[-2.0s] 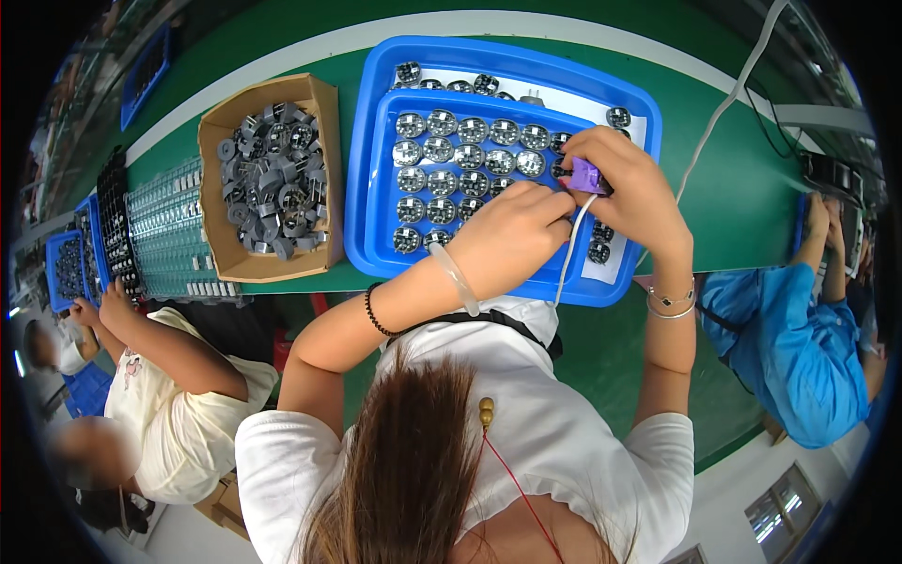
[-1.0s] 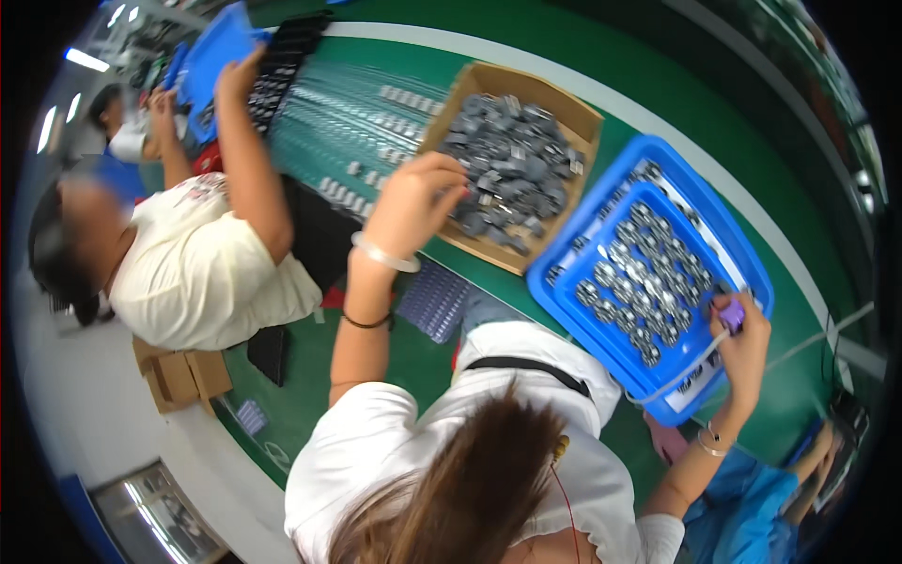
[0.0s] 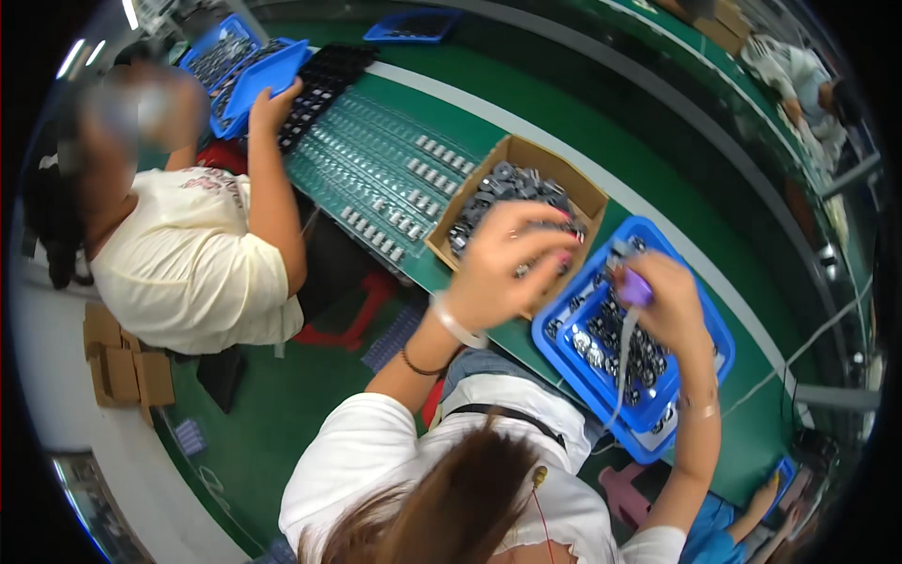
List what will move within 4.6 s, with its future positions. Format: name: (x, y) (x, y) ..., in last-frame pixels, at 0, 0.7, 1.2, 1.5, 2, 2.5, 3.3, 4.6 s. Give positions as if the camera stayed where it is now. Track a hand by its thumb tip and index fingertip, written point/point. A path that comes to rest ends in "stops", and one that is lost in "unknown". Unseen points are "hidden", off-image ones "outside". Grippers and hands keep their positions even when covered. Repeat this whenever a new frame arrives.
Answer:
purple corded tester: (634, 289) (735, 355) (692, 346) (690, 349) (689, 371) (678, 370) (665, 391) (640, 426)
round circuit plug module: hidden (678, 325) (671, 332) (669, 331) (680, 336) (693, 341) stops
round circuit plug module: hidden (666, 339) (666, 339) (667, 341) (669, 344) (671, 347) (682, 355) (682, 355)
left hand: (556, 260)/(568, 245) (578, 292)/(593, 281) (651, 335)/(663, 324) (661, 336)/(668, 330) (667, 339)/(666, 336) (656, 347)/(665, 344) (645, 367)/(655, 361) (636, 385)/(651, 383)
right hand: (626, 295)/(625, 275) (710, 350)/(726, 336) (674, 355)/(696, 336) (676, 356)/(696, 337) (679, 376)/(702, 361) (661, 376)/(687, 359) (649, 395)/(675, 380) (621, 425)/(652, 414)

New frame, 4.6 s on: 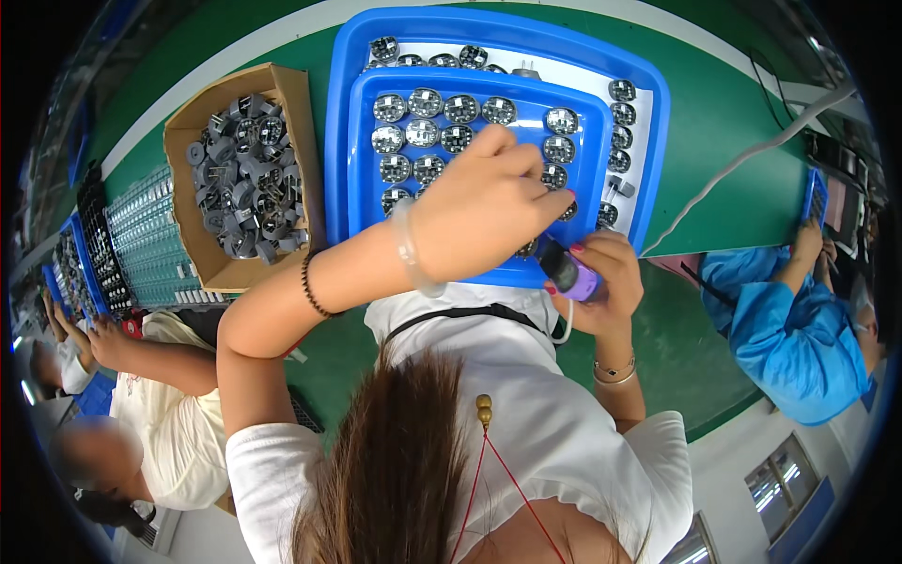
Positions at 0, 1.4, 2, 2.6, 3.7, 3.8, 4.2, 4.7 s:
purple corded tester: (569, 274) (607, 121) (554, 158) (578, 201) (650, 219) (618, 245) (549, 240) (624, 246)
round circuit plug module: (499, 111) (522, 113) (537, 125) stops
round circuit plug module: hidden hidden (505, 149) (523, 149) (536, 172) stops
left hand: (527, 224)/(549, 207) (500, 130)/(508, 121) (487, 152)/(497, 131) (504, 165)/(514, 148) (498, 195)/(501, 190) (504, 200)/(507, 194) (509, 209)/(513, 197) (505, 244)/(515, 237)
right hand: (542, 283)/(578, 248) (583, 151)/(615, 111) (542, 181)/(561, 139) (555, 222)/(581, 173) (640, 249)/(676, 198) (599, 269)/(639, 216) (542, 255)/(557, 216) (609, 272)/(645, 224)

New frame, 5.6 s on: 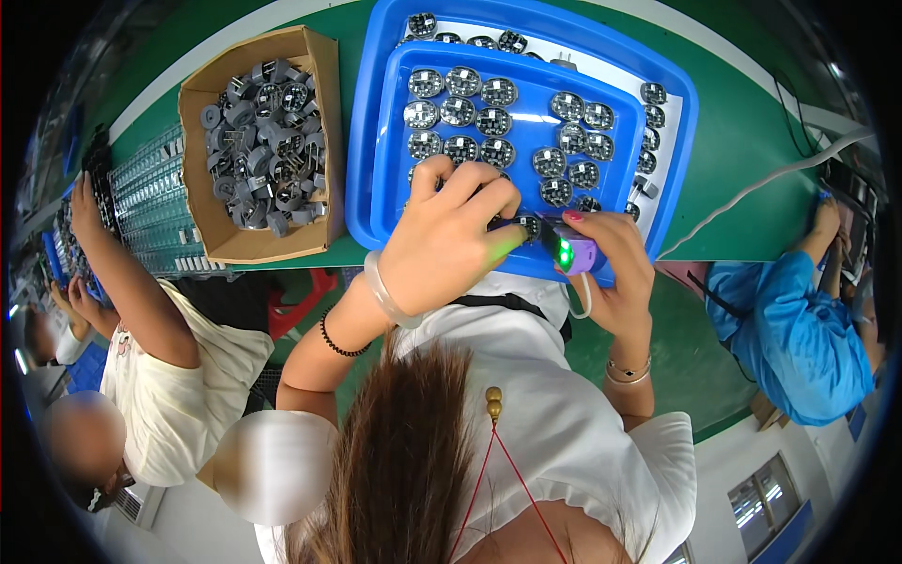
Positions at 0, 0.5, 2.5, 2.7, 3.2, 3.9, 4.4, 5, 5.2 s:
purple corded tester: (568, 248) (639, 226) (623, 161) (650, 171) (686, 181) (611, 164) (608, 165) (620, 151) (663, 159)
round circuit plug module: (493, 121) (493, 121) (539, 142) (546, 144) (537, 140) (550, 139) (550, 137) (549, 135) (529, 124)
left hand: (500, 247)/(508, 239) (508, 250)/(521, 241) (519, 162)/(519, 145) (526, 165)/(525, 149) (520, 158)/(522, 146) (529, 163)/(533, 148) unknown
right hand: (567, 262)/(572, 219) (617, 240)/(645, 198) (567, 156)/(592, 134) (597, 147)/(629, 134) (677, 206)/(692, 153) (565, 211)/(621, 122) (572, 184)/(618, 124) (589, 177)/(627, 133) (626, 180)/(667, 143)

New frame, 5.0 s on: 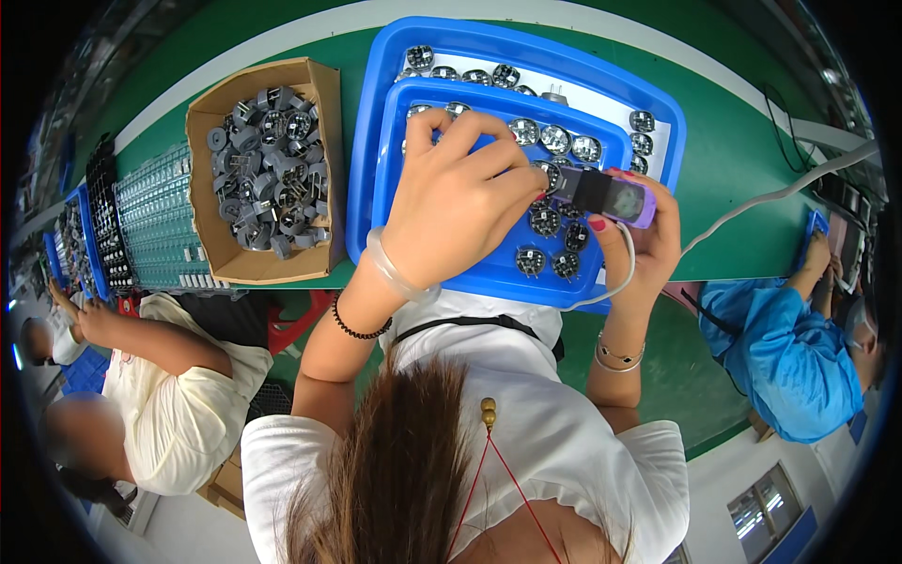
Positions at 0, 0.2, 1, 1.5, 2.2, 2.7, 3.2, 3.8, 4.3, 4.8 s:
purple corded tester: (613, 196) (655, 205) (544, 192) (597, 240) (611, 229) (520, 263) (615, 228) (505, 107) (582, 125) (505, 148)
round circuit plug module: (545, 178) (526, 164) (532, 149) (532, 149) (532, 149) (532, 149) (532, 149) hidden hidden hidden
round circuit plug module: hidden hidden (485, 209) (495, 208) (507, 206) (510, 207) (510, 207) hidden hidden hidden
round circuit plug module: hidden hidden (457, 110) (457, 110) (457, 110) (457, 110) (457, 110) (463, 109) (480, 117) (492, 117)
left hand: (526, 194)/(529, 187) (514, 183)/(521, 172) (468, 185)/(475, 164) (497, 200)/(502, 190) (489, 225)/(495, 216) (466, 230)/(484, 211) (473, 262)/(480, 255) (441, 162)/(443, 133) (462, 128)/(472, 114) (437, 153)/(447, 128)
right hand: (582, 220)/(622, 177) (617, 225)/(661, 189) (529, 217)/(545, 172) (568, 253)/(609, 209) (571, 255)/(607, 211) (507, 280)/(532, 241) (599, 252)/(630, 210) (492, 136)/(514, 91) (569, 142)/(605, 104) (494, 176)/(512, 129)

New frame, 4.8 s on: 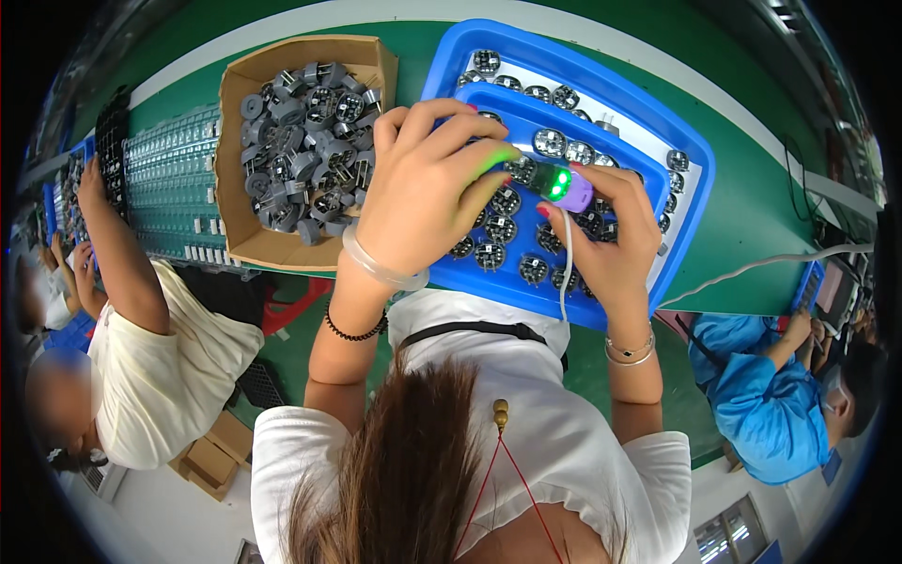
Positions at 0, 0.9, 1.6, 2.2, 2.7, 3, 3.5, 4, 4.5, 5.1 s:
purple corded tester: (562, 186) (550, 229) (536, 261) (566, 302) (531, 285) (601, 279) (509, 276) (531, 271) (513, 252) (529, 260)
round circuit plug module: (521, 171) (541, 178) stops
round circuit plug module: (500, 228) (500, 228) (504, 234) (521, 233) (527, 236) (527, 236) hidden hidden hidden hidden
round circuit plug module: hidden hidden hidden hidden hidden hidden (470, 221) (470, 221) (479, 226) (482, 242)
left hand: (496, 176)/(513, 154) (491, 210)/(507, 195) (496, 223)/(504, 201) (498, 249)/(506, 239) (472, 277)/(482, 264) (474, 284)/(487, 276) (437, 271)/(445, 259) (443, 275)/(450, 266) (448, 252)/(449, 240) (458, 257)/(459, 246)
right hand: (544, 209)/(575, 171) (536, 248)/(565, 212) (531, 276)/(545, 241) (545, 315)/(585, 275) (525, 296)/(542, 263) (577, 296)/(616, 257) (501, 289)/(515, 258) (518, 293)/(543, 252) (504, 273)/(521, 235) (517, 278)/(545, 238)

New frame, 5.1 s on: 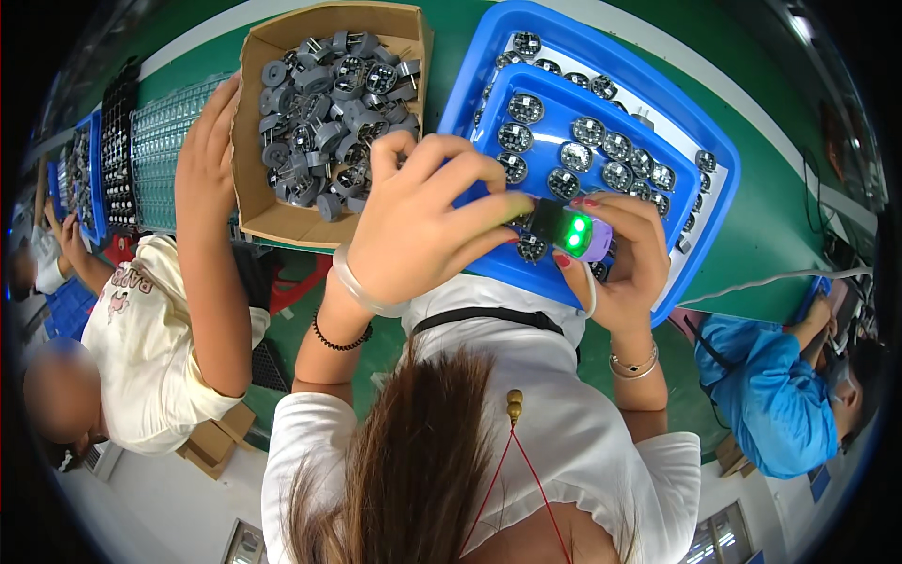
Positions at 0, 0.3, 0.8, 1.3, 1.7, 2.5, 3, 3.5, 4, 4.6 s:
purple corded tester: (571, 230) (608, 214) (558, 201) (565, 161) (590, 169) (589, 131) (710, 267) (648, 247) (703, 194) (734, 248)
small blue plastic tray: (575, 180) (575, 180) (575, 180) (575, 180) (575, 180) (575, 180) (575, 180) (567, 185) (618, 118) outside
round circuit plug module: (520, 214) (504, 204) hidden hidden hidden hidden hidden hidden hidden hidden
round circuit plug module: (514, 137) (514, 137) (514, 137) (517, 142) (527, 158) hidden hidden hidden hidden hidden
left hand: (497, 228)/(500, 215) (485, 225)/(488, 216) (489, 200)/(489, 184) (486, 191)/(492, 182) (505, 171)/(512, 158) (519, 135)/(527, 120) (504, 140)/(527, 103) (454, 132)/(456, 92) (494, 56)/(487, 12) outside
right hand: (557, 251)/(588, 206) (578, 237)/(616, 196) (546, 222)/(573, 183) (563, 186)/(585, 142) (577, 195)/(604, 146) (582, 156)/(608, 110) (732, 267)/(720, 230) (630, 254)/(644, 238) (682, 197)/(687, 186) (737, 223)/(753, 217)

